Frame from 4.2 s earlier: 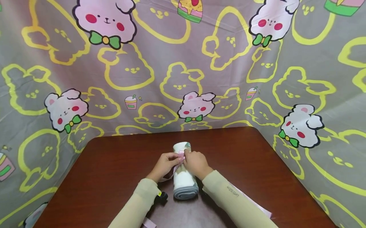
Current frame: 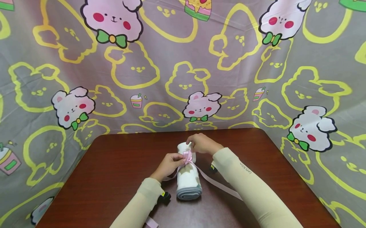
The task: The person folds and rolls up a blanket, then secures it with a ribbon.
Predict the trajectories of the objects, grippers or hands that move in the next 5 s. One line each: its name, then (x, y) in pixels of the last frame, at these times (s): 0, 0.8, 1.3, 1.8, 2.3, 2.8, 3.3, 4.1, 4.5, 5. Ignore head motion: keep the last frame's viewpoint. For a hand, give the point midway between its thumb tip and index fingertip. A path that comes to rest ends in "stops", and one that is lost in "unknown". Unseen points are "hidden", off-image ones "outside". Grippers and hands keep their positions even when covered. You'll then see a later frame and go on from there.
left hand: (186, 161) (185, 158) (185, 156) (181, 155) (180, 153) (178, 153) (177, 151) (173, 154) (171, 155) (169, 160)
right hand: (189, 148) (188, 152) (188, 152) (190, 151) (194, 148) (194, 151) (194, 153) (201, 157) (203, 158) (205, 162)

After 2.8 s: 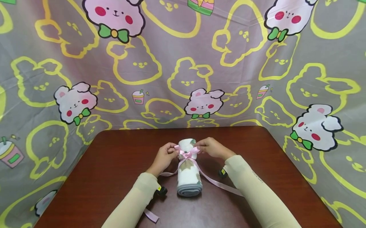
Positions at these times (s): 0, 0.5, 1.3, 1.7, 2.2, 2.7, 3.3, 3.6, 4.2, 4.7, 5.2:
left hand: (179, 150) (178, 148) (174, 151) (173, 152) (171, 157) (170, 160) (171, 152) (173, 147) (171, 153) (175, 166) (169, 171)
right hand: (196, 148) (196, 150) (203, 155) (204, 155) (207, 159) (210, 161) (205, 149) (201, 140) (198, 146) (200, 149) (196, 146)

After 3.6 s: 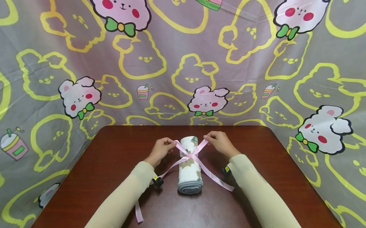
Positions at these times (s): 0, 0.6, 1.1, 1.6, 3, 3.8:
left hand: (176, 144) (174, 150) (178, 164) (171, 168) (174, 158) (176, 150)
right hand: (204, 139) (201, 144) (203, 147) (199, 144) (205, 149) (196, 154)

